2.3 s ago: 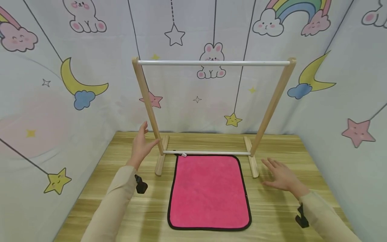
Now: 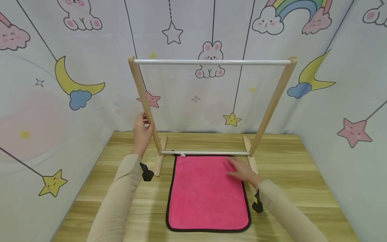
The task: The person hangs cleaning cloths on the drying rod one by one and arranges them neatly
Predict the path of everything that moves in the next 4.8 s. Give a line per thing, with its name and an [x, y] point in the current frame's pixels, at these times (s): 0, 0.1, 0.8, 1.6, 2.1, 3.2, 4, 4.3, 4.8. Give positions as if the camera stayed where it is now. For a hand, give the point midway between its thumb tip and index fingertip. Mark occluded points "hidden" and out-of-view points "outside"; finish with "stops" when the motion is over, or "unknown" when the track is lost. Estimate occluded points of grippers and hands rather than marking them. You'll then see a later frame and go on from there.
pink cleaning cloth with black trim: [208, 192] [208, 192] [208, 192] [207, 192] [206, 193] [206, 194] [209, 182] [210, 174] [216, 155]
right hand: [222, 164] [221, 163] [218, 164] [212, 176] [212, 177] [211, 182] [213, 165] [215, 158] [218, 142]

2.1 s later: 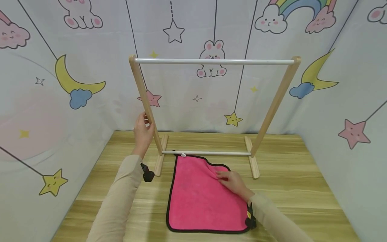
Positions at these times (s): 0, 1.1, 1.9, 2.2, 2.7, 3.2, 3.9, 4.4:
pink cleaning cloth with black trim: [207, 194] [207, 194] [209, 183] [211, 174] [217, 155] [221, 133] [223, 103] [223, 77]
right hand: [213, 177] [212, 182] [214, 166] [216, 158] [219, 142] [225, 117] [229, 81] [229, 49]

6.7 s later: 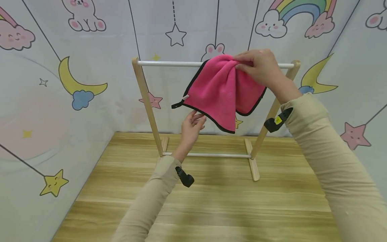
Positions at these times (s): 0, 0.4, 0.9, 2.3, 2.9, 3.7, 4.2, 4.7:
pink cleaning cloth with black trim: [222, 90] [222, 90] [221, 92] [212, 88] [215, 88] [213, 80] [213, 86] [213, 87]
left hand: [198, 113] [198, 114] [183, 100] [162, 60] [165, 65] [163, 52] [163, 58] [163, 78]

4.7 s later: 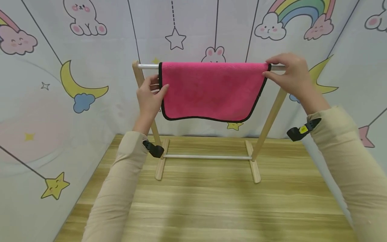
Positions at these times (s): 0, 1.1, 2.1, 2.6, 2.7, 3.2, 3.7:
pink cleaning cloth with black trim: [212, 89] [212, 89] [217, 87] stops
left hand: [162, 81] [162, 97] [161, 82] [166, 90] [168, 93] [165, 91] [165, 97]
right hand: [261, 68] [250, 103] [266, 85] [257, 94] [257, 96] [261, 94] [258, 101]

